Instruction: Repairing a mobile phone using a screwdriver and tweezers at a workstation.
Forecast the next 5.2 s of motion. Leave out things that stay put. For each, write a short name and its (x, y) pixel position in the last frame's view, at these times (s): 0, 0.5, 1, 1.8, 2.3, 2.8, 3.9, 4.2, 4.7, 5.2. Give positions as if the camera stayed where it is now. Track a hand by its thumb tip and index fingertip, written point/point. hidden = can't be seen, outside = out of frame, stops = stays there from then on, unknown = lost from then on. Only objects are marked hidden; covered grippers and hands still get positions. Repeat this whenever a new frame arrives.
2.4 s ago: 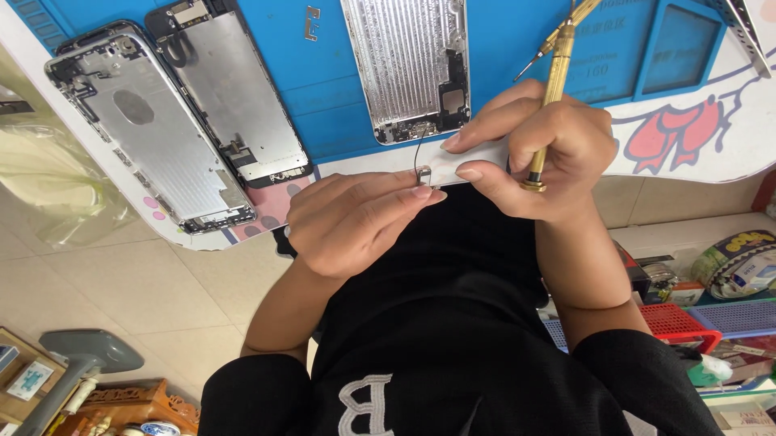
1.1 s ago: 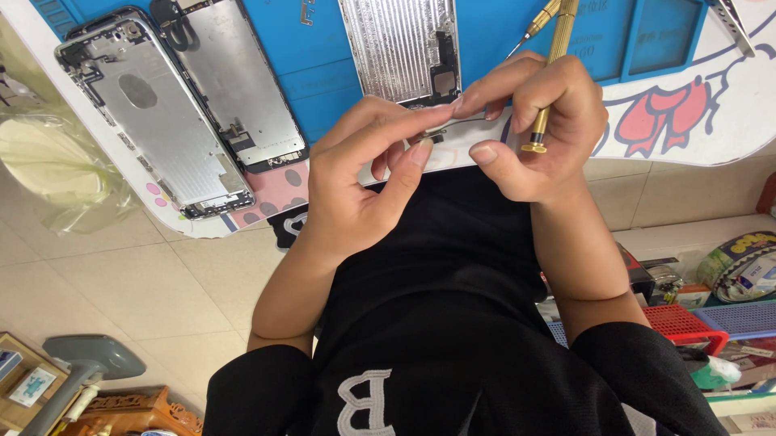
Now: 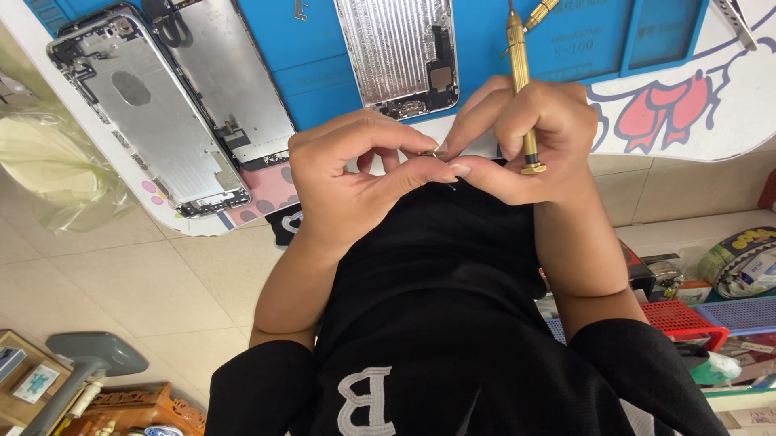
gold precision screwdriver: (520, 73) (523, 60) (520, 60) (533, 49) (532, 49) (533, 50) (531, 49) (532, 52) (490, 52) (507, 39)
small antenna flex with black wire: (436, 155) (438, 147) (434, 136) (416, 47) (420, 50) (420, 46) (425, 47) (423, 48) (426, 37) (426, 32)
left hand: (449, 167)/(423, 145) (455, 168)/(427, 137) (444, 148)/(429, 117) (413, 76)/(412, 32) (413, 68)/(414, 35) (401, 72)/(407, 30) (402, 76)/(414, 40) (408, 72)/(418, 35) (401, 70)/(419, 31) (402, 71)/(419, 34)
right hand: (451, 158)/(516, 149) (451, 139)/(521, 145) (446, 133)/(519, 144) (462, 116)/(508, 124) (461, 113)/(507, 123) (459, 114)/(505, 125) (456, 115)/(499, 125) (456, 111)/(503, 121) (467, 61)/(503, 61) (459, 48)/(508, 55)

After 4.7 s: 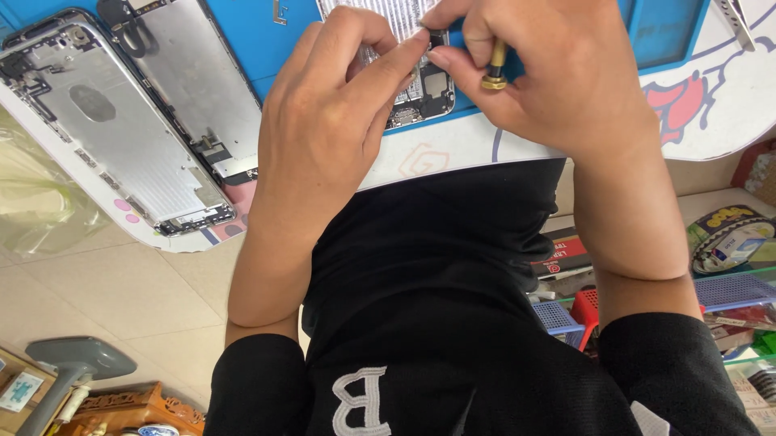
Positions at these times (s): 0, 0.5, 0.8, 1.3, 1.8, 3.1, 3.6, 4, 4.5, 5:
gold precision screwdriver: (497, 58) (516, 44) (517, 40) (524, 37) (532, 33) hidden hidden (455, 27) (442, 44) (459, 47)
small antenna flex with black wire: (430, 46) (431, 42) (426, 41) (426, 52) (426, 56) (432, 48) (420, 59) (418, 65) stops
left hand: (400, 79)/(422, 38) (401, 80)/(422, 42) (402, 77)/(416, 48) (407, 73)/(412, 30) (420, 67)/(423, 36) (397, 90)/(424, 55) (442, 117)/(427, 75) (327, 211)/(314, 191) (337, 190)/(328, 193) (351, 143)/(338, 154)
right hand: (471, 66)/(512, 70) (463, 52)/(518, 63) (464, 45)/(514, 59) (469, 43)/(514, 50) (496, 37)/(525, 53) outside outside/(474, 17) (527, 41)/(460, 27) (468, 24)/(439, 41) (526, 1)/(464, 45)

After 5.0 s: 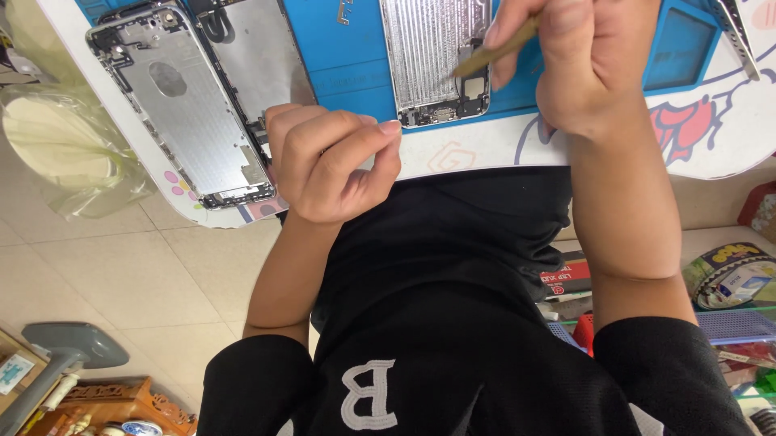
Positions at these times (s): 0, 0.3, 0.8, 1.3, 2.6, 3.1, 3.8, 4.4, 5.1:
gold precision screwdriver: (503, 46) (508, 77) (493, 73) (508, 68) (516, 117) (517, 116) (626, 67) (554, 17) (558, 28)
left hand: (396, 126)/(390, 130) (443, 151)/(413, 126) (439, 143)/(417, 121) (436, 143)/(415, 133) (434, 147)/(405, 139) (434, 146)/(404, 139) (426, 107)/(442, 64) (413, 97)/(458, 55) (413, 96)/(460, 58)
right hand: (565, 8)/(504, 48) (554, 38)/(489, 80) (530, 40)/(477, 79) (567, 30)/(497, 70) (523, 130)/(503, 105) (522, 123)/(504, 102) (683, 52)/(621, 53) (633, 20)/(587, 12) (547, 62)/(546, 28)

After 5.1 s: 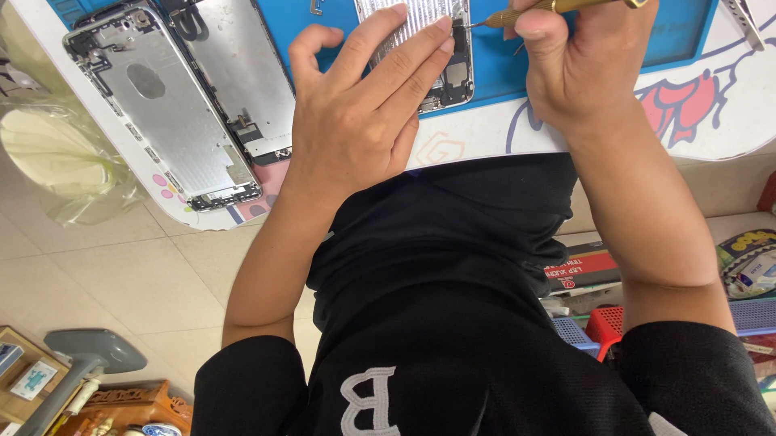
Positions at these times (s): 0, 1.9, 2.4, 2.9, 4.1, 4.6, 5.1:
gold precision screwdriver: (540, 8) hidden hidden hidden (563, 60) (578, 50) outside
left hand: (395, 88)/(440, 46) (405, 94)/(441, 55) (405, 92)/(438, 55) (401, 95)/(443, 48) (341, 122)/(359, 81) (354, 123)/(376, 89) (438, 141)/(419, 62)

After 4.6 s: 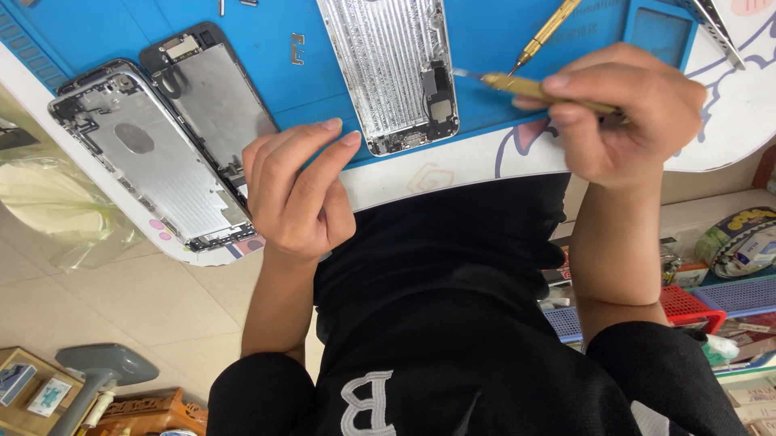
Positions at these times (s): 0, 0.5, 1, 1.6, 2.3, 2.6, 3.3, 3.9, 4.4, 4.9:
gold precision screwdriver: (540, 91) (489, 44) (526, 59) (516, 52) (502, 42) (477, 67) (554, 111) (619, 28) (595, 115) (591, 116)
silver phone housing with speaker: (392, 56) (392, 56) (423, 73) (613, 77) (463, 35) (442, 55) (398, 61) (396, 25) stops
small antenna flex with black wire: (429, 82) (429, 82) (448, 80) (611, 125) hidden hidden (448, 75) (439, 46) stops
left hand: (330, 165)/(348, 135) (410, 185)/(384, 119) (407, 144)/(355, 64) (505, 144)/(523, 73) (418, 227)/(438, 151) (410, 221)/(423, 163) (393, 181)/(407, 152) (347, 211)/(334, 153) (257, 108)/(237, 90) (283, 60)/(260, 42)
right hand: (556, 91)/(556, 74) (503, 81)/(506, 21) (539, 101)/(558, 35) (655, 176)/(722, 32) (440, 93)/outside (412, 141)/outside (504, 121)/(558, 46) (567, 102)/(604, 45) (611, 173)/(623, 107) (608, 171)/(605, 123)

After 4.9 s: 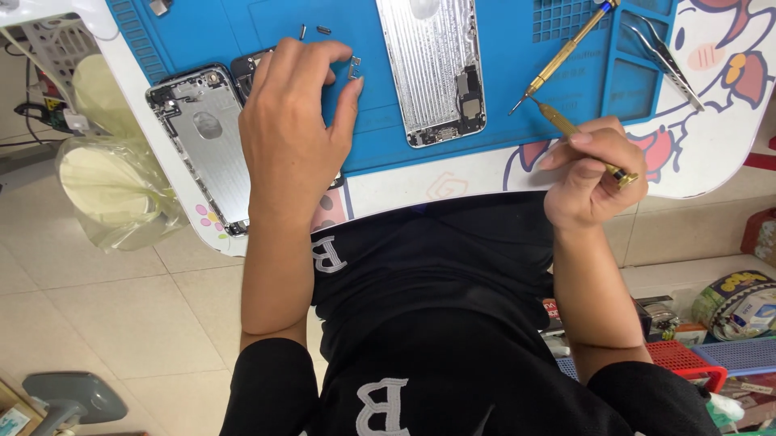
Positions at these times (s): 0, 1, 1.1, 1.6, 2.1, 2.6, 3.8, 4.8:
gold precision screwdriver: (572, 131) (566, 132) (566, 130) (565, 130) (563, 129) (573, 131) (558, 135) (503, 159)
small metal bracket: (354, 68) (357, 81) (356, 83) (358, 85) (357, 83) (352, 85) (363, 83) (453, 172)
left hand: (356, 78)/(346, 62) (357, 88)/(343, 91) (354, 94)/(341, 92) (356, 91)/(341, 98) (352, 84)/(341, 88) (345, 88)/(335, 93) (350, 92)/(345, 99) (446, 185)/(438, 177)
right hand: (587, 167)/(582, 138) (578, 163)/(573, 139) (578, 164)/(573, 139) (576, 163)/(567, 141) (571, 157)/(559, 135) (580, 171)/(568, 142) (573, 163)/(560, 144) (465, 163)/(470, 165)

